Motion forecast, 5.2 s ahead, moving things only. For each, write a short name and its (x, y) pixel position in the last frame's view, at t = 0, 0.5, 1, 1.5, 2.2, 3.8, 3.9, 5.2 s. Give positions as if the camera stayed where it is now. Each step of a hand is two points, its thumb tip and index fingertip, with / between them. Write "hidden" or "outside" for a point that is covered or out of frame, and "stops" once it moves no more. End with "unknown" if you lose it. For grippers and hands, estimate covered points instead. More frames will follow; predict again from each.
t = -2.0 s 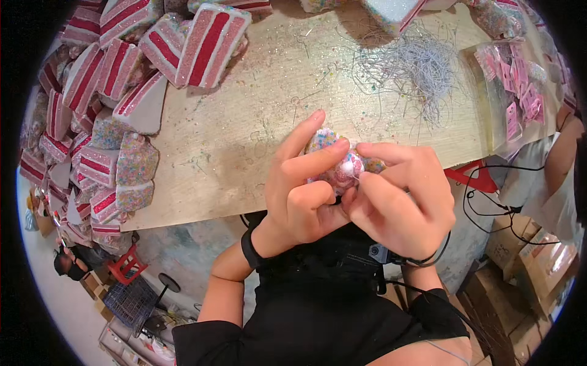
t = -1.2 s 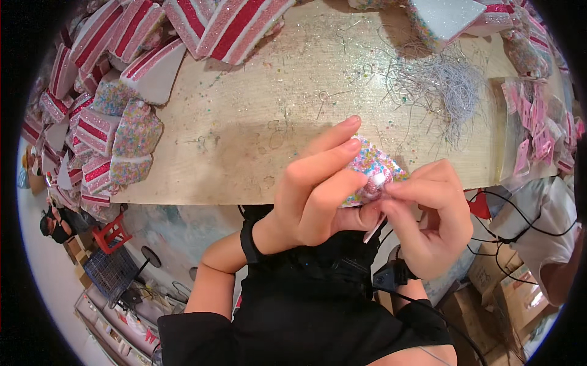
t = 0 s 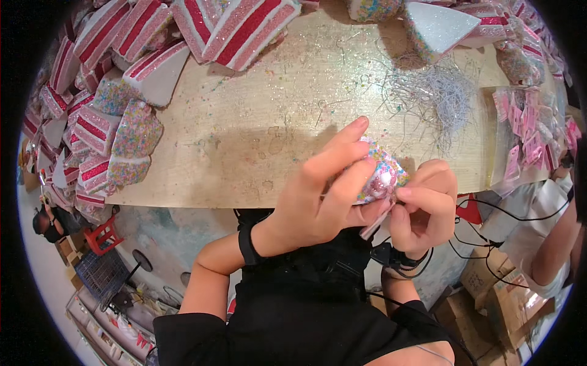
left hand: (389, 208)/(372, 161) (356, 211)/(340, 156) (332, 202)/(339, 206) unknown
right hand: (384, 195)/(397, 189) (389, 199)/(409, 165) (553, 143)/(563, 139) (268, 286)/(261, 198) (258, 224)/(268, 211) (363, 129)/(377, 132) (361, 128)/(375, 124) (342, 139)/(339, 119)

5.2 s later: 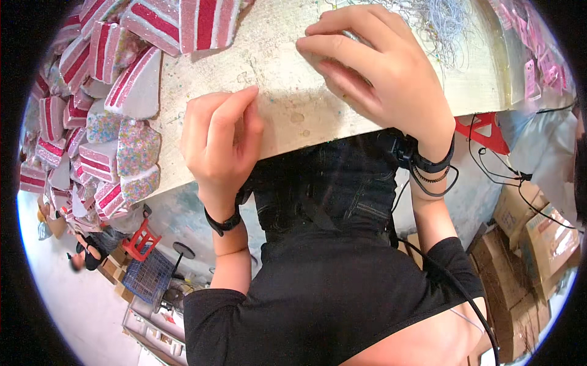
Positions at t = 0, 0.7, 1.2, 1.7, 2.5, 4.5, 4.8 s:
left hand: (247, 102)/(249, 88) (246, 105)/(250, 92) (235, 102)/(240, 91) (297, 154)/(296, 102) (315, 133)/(357, 91) (388, 63)/(447, 39) (365, 72)/(404, 23)
right hand: (326, 64)/(314, 43) (333, 63)/(328, 43) (271, 108)/(270, 62) (436, 121)/(435, 120) (366, 135)/(364, 140) (397, 124)/(399, 120) (394, 120)/(395, 115)

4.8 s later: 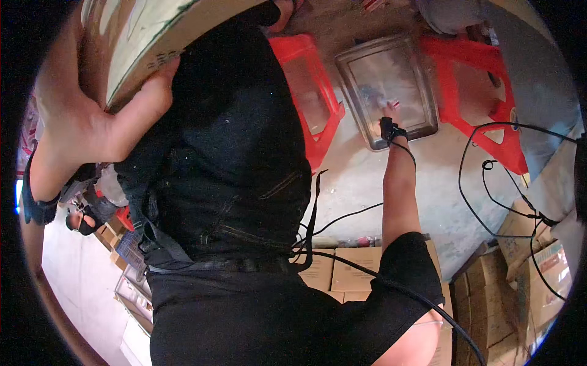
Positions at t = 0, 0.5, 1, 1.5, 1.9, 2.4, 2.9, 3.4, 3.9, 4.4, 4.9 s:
glittery cake slice ornament: (392, 107) (373, 106) (362, 89) (361, 104) (354, 176) hidden hidden hidden hidden hidden hidden
right hand: (379, 108)/(383, 102) (366, 106)/(371, 99) (362, 82)/(373, 87) (400, 69)/(415, 67) (398, 201)/(443, 170) (108, 184)/(70, 198) (88, 129)/(50, 101) (130, 137)/(100, 104) (136, 153)/(118, 144) unknown

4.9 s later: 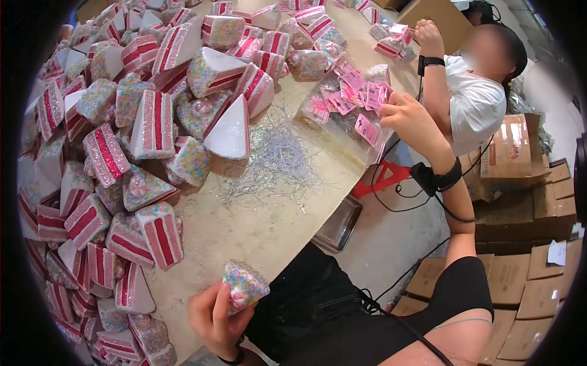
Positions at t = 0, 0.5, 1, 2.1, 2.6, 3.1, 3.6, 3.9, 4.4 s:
glittery cake slice ornament: (243, 285) (245, 287) (215, 278) (208, 277) (210, 277) (211, 277) stops
pink hang tag: (367, 129) (359, 126) (269, 256) hidden hidden hidden hidden hidden hidden
left hand: (251, 299)/(226, 287) (253, 301)/(230, 287) (228, 297)/(186, 287) (226, 318)/(203, 314) (227, 315)/(212, 316) (227, 310)/(217, 313) (226, 323)/(215, 326) (232, 327)/(215, 330) (249, 325)/(239, 327)
right hand: (392, 124)/(387, 124) (374, 129)/(368, 124) (279, 244)/(277, 240) (243, 306)/(230, 311) (244, 313)/(227, 309) (242, 314)/(222, 305) (241, 324)/(224, 319) (241, 332)/(227, 331) (260, 327)/(243, 328)

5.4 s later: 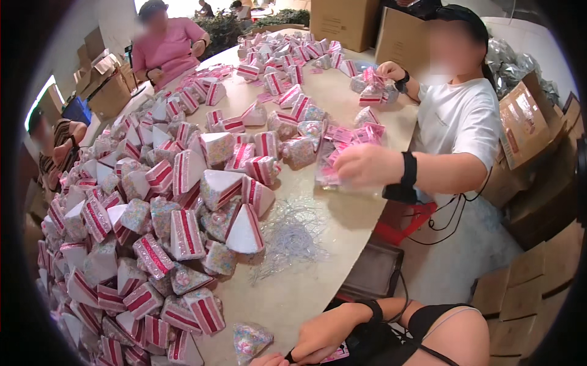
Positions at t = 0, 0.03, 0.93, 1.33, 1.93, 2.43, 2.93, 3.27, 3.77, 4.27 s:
pink hang tag: (337, 352) (336, 353) hidden hidden (299, 335) (281, 341) (294, 340) (293, 342) stops
left hand: (297, 362)/(286, 360) (297, 362)/(285, 361) (291, 359)/(285, 361) (291, 357)/(289, 353) (283, 341)/(223, 348) (278, 335)/(250, 336) (270, 340)/(256, 337) (275, 339)/(265, 335) (275, 339)/(265, 332) (281, 341)/(271, 336)
right hand: (309, 365)/(304, 364) outside/(302, 365) (305, 355)/(286, 356) (301, 348)/(286, 351) (301, 327)/(291, 328) (283, 334)/(275, 338) (281, 335)/(274, 339) (289, 335)/(280, 336) (290, 342)/(279, 334) (284, 339)/(288, 334)

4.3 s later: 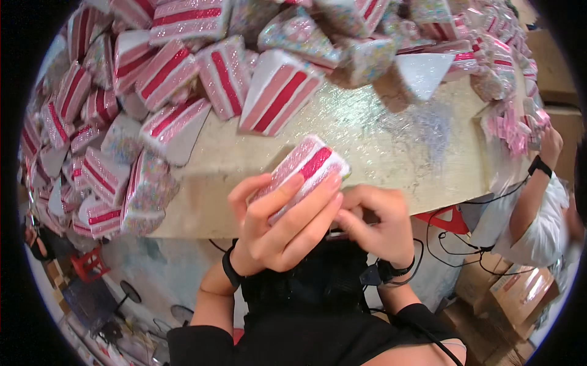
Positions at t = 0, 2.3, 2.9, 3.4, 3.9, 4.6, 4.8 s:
left hand: (323, 215)/(331, 202) outside outside unknown

